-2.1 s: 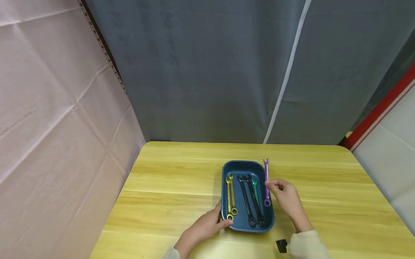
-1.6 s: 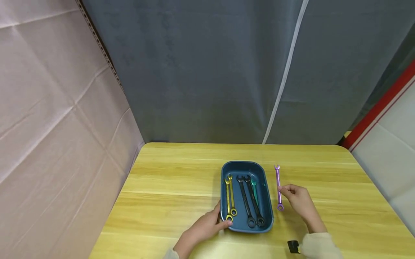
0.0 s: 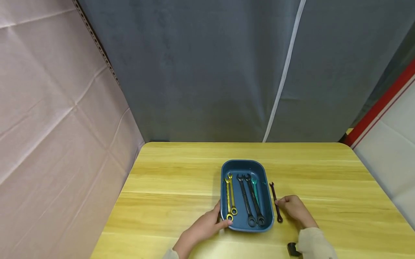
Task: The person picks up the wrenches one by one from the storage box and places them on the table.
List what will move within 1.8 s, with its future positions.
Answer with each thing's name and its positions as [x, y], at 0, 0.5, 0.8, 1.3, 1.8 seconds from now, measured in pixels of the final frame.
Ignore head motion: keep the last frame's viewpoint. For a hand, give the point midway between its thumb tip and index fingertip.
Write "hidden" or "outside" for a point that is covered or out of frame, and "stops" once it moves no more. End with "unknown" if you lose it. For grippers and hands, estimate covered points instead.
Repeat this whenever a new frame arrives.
right hand: [279, 208] [280, 207] [280, 207] [279, 194] [263, 187]

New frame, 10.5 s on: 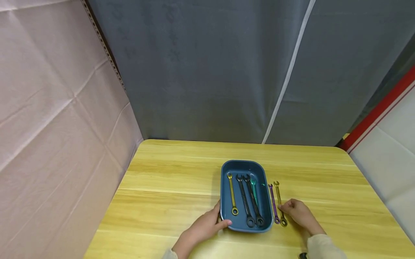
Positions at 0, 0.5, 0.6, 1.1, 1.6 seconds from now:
right hand: [284, 210] [283, 210] [285, 209] [283, 188] [266, 185]

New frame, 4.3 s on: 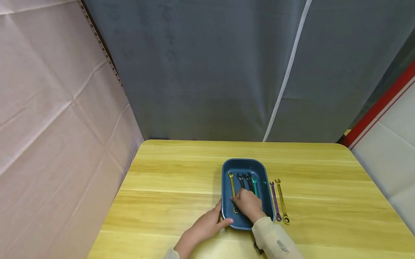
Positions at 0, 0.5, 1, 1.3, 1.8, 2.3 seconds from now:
right hand: [235, 202] [237, 203] [238, 202] [239, 201] [234, 199] [234, 194]

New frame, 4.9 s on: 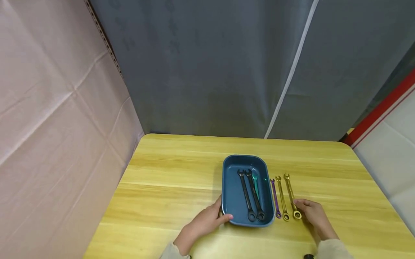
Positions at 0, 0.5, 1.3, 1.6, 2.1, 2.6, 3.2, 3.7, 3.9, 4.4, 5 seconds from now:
left hand: [229, 204] [229, 203] [229, 203] [229, 203] [229, 204] [229, 204] [228, 204] [229, 204] [229, 205] [226, 210] [235, 196]
right hand: [295, 203] [294, 205] [294, 210] [294, 210] [296, 208] [296, 209] [281, 210] [276, 214] [275, 216] [273, 217] [271, 218]

